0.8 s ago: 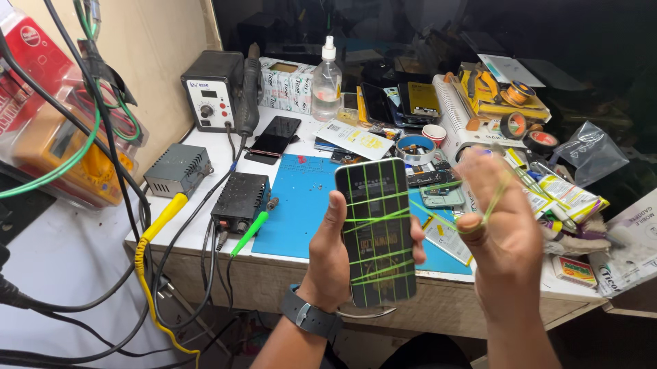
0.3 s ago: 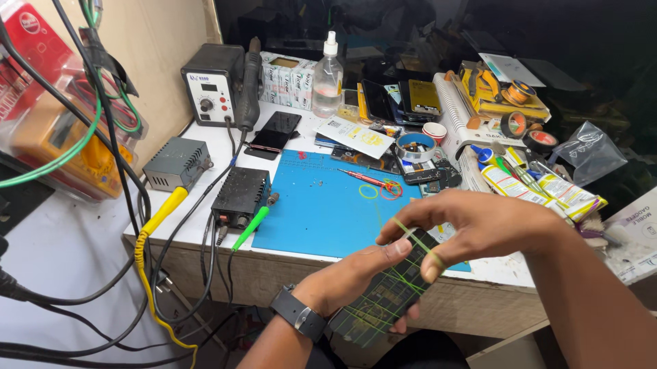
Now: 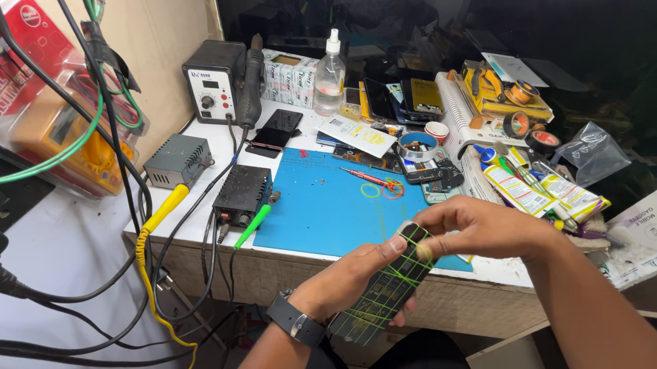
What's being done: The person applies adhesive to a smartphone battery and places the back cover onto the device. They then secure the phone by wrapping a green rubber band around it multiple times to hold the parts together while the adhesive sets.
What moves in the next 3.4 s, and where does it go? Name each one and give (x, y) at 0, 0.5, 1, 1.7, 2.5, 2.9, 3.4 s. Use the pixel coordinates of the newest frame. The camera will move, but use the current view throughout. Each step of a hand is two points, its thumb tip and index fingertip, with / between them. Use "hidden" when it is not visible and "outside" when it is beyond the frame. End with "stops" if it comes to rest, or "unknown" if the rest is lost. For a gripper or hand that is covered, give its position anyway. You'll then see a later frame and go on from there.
black smartphone wrapped in green bands: (383, 285) (382, 277) (382, 269) (378, 276) (394, 293) stops
green rubber band: (414, 246) (393, 237) (389, 224) (388, 221) (401, 273) stops
left hand: (398, 235)/(416, 277) (360, 221)/(418, 240) (360, 217)/(408, 234) (355, 219)/(407, 240) (365, 233)/(425, 267) (363, 234)/(428, 276) (361, 231)/(425, 275)
right hand: (422, 256)/(402, 247) (466, 209)/(438, 199) (418, 235)/(415, 222) (421, 223)/(426, 219) (402, 245)/(387, 219) (387, 239)/(381, 234) (382, 253)/(379, 230)

